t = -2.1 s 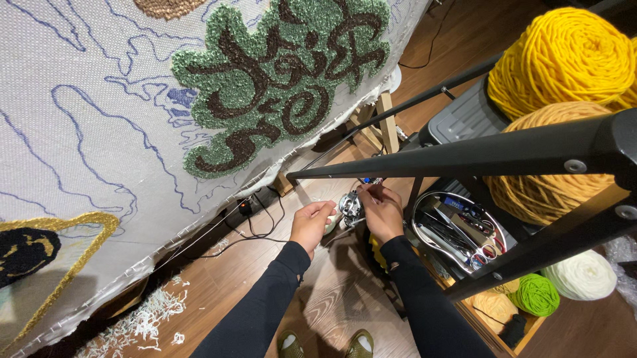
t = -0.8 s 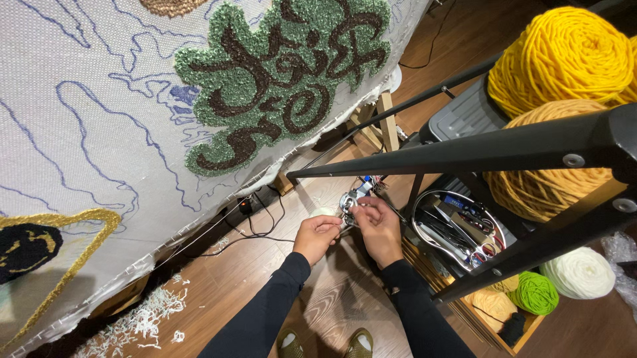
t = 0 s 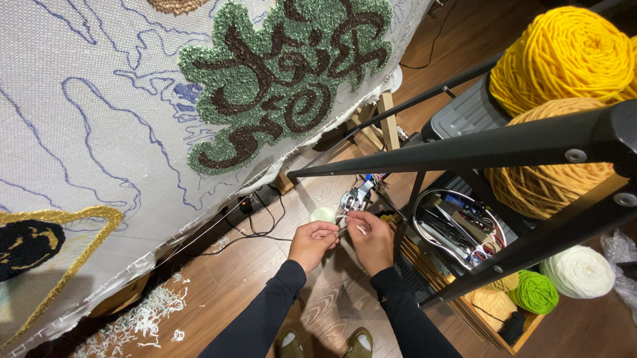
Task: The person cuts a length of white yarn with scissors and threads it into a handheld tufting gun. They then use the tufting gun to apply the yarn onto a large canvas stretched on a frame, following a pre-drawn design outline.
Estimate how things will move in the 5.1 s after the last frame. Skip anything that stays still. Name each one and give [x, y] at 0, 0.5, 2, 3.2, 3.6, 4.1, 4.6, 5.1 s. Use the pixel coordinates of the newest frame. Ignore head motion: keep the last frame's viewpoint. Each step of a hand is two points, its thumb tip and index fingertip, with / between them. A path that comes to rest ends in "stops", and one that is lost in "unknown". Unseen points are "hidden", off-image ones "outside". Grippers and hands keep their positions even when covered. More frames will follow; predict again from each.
white yarn strand: [340, 220] [341, 225] [329, 209] [344, 200] [344, 196] [321, 188] hidden hidden
left hand: [336, 235]/[338, 231] [340, 236]/[342, 231] [339, 214]/[334, 206] [343, 204]/[343, 203] [345, 204]/[347, 202] [312, 198]/[318, 188] [226, 158]/[237, 144] [150, 165]/[133, 130]
right hand: [348, 221]/[349, 216] [348, 225]/[346, 221] [352, 188]/[355, 188] [374, 189]/[374, 187] [365, 194]/[364, 191] [344, 188]/[339, 184] [258, 171]/[263, 167] [168, 115]/[169, 113]

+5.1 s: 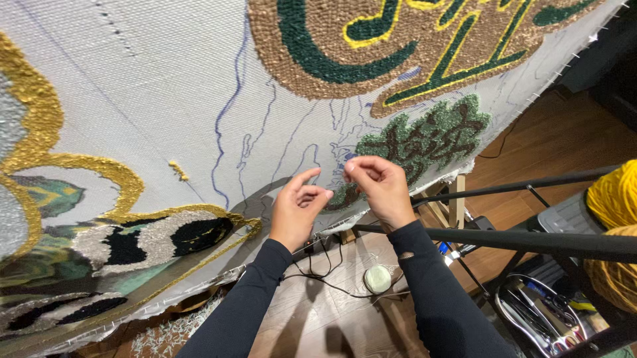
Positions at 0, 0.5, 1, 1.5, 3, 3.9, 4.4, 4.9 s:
silver and blue tufting gun: [448, 253] [448, 253] [448, 253] [439, 266] [440, 355] [444, 301] [493, 254] [599, 313]
white yarn strand: hidden hidden hidden hidden hidden [357, 285] [367, 273] [417, 339]
left hand: [329, 195]/[319, 170] [309, 192]/[302, 181] [364, 206]/[360, 202] [395, 238]/[393, 237] [424, 281]/[456, 268] [342, 265]/[343, 256] [360, 227]/[359, 241] [415, 258]/[404, 280]
right hand: [353, 167]/[349, 165] [326, 149]/[331, 147] [400, 229]/[400, 230] [450, 263]/[445, 261] [453, 318]/[435, 319] outside/[489, 345] [568, 355]/[548, 330] outside/[424, 299]

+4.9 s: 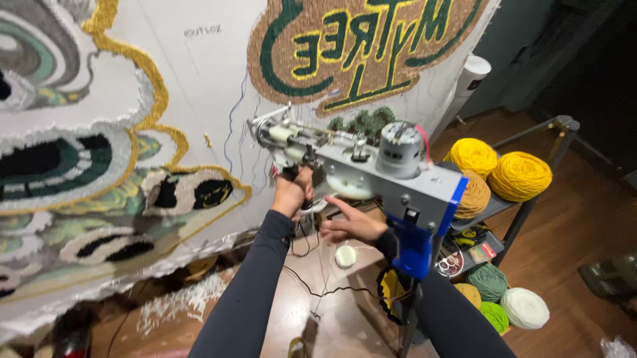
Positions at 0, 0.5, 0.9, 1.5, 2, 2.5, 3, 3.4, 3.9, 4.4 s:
silver and blue tufting gun: [370, 179] [303, 166] [226, 146] [156, 109] [160, 126] [163, 135] [171, 139] [172, 140] [28, 210] outside
white yarn strand: [317, 214] [302, 199] [274, 197] [217, 213] [207, 200] [232, 196] [214, 216] [234, 205] [342, 198] [282, 201]
left hand: [310, 169]/[305, 179] [240, 173]/[237, 184] [165, 169]/[174, 169] [111, 136]/[129, 138] [117, 139]/[128, 142] [118, 147]/[120, 161] [125, 151]/[131, 159] [125, 154]/[129, 161] outside outside
right hand: [327, 222]/[324, 200] [369, 236]/[375, 241] [369, 235]/[377, 239] [324, 209]/[323, 221] [309, 199]/[315, 211] [339, 219]/[351, 220] [311, 214]/[315, 226] [332, 226]/[339, 227] [467, 205]/[474, 189] [356, 165]/[356, 157]

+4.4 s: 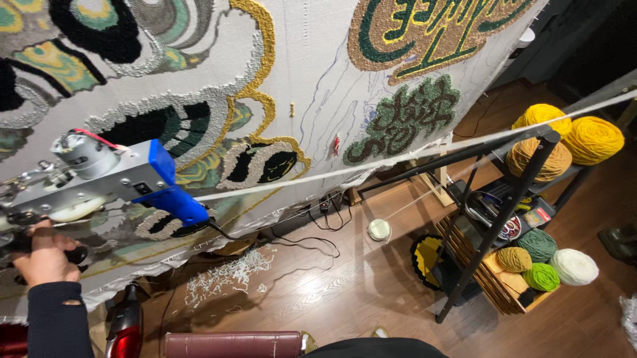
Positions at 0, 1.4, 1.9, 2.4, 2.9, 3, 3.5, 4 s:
silver and blue tufting gun: [85, 184] [304, 120] [354, 109] [358, 99] [307, 124] [303, 128] [297, 144] [306, 148]
white yarn strand: [398, 159] [282, 204] [310, 232] [321, 208] [273, 225] [266, 246] [216, 238] [240, 227]
left hand: [52, 222]/[49, 231] [242, 150]/[244, 153] [283, 136]/[284, 139] [289, 130]/[290, 134] [242, 159]/[246, 164] [234, 161]/[238, 171] [224, 148]/[228, 163] [244, 149]/[246, 156]
right hand: [493, 118]/[485, 112] [358, 142]/[350, 144] [393, 129]/[383, 132] [398, 121]/[389, 120] [362, 131]/[342, 147] [356, 135]/[334, 153] [347, 165]/[324, 176] [350, 173]/[328, 186]

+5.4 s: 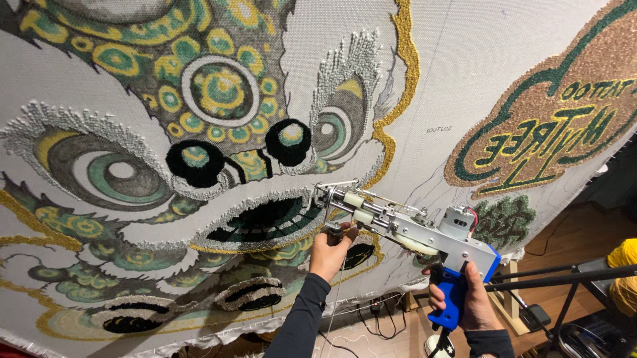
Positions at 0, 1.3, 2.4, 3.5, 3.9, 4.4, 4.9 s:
silver and blue tufting gun: [418, 234] [505, 231] [497, 234] [488, 236] [484, 234] [457, 217] [454, 220]
white yarn strand: [340, 283] [423, 272] [422, 266] [421, 261] [418, 260] [410, 227] [407, 216]
left hand: [353, 232]/[351, 229] [432, 229]/[427, 230] [433, 222]/[427, 225] [435, 228]/[428, 224] [432, 224]/[425, 221] [402, 196]/[390, 191] [399, 188]/[390, 184]
right hand: [472, 262]/[426, 272] [570, 268]/[514, 273] [536, 272]/[505, 271] [529, 274]/[495, 272] [518, 272]/[490, 271] [460, 256]/[467, 242] [445, 256]/[443, 264]

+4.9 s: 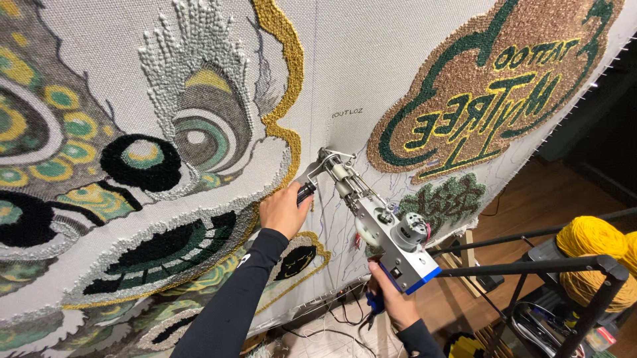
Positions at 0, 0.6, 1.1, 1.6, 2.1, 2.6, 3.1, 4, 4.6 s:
silver and blue tufting gun: [378, 227] [377, 228] [405, 229] [404, 222] [405, 222] [407, 223] [406, 223] [399, 224] [377, 221]
white yarn strand: [324, 229] [328, 235] [336, 240] [340, 259] [344, 258] [344, 258] [343, 258] [337, 263] [322, 238]
left hand: [310, 197]/[300, 192] [309, 199]/[301, 198] [340, 246]/[327, 234] [398, 317]/[397, 308] [396, 314]/[393, 307] [396, 316]/[392, 307] [394, 315]/[390, 309] [347, 212]/[331, 196] [309, 195]/[295, 186]
right hand: [372, 270]/[372, 278] [371, 273]/[376, 267] [408, 271]/[411, 281] [410, 263]/[406, 264] [408, 262]/[401, 258] [407, 264]/[396, 254] [406, 264]/[393, 252] [403, 265]/[403, 274] [377, 271]/[380, 263]

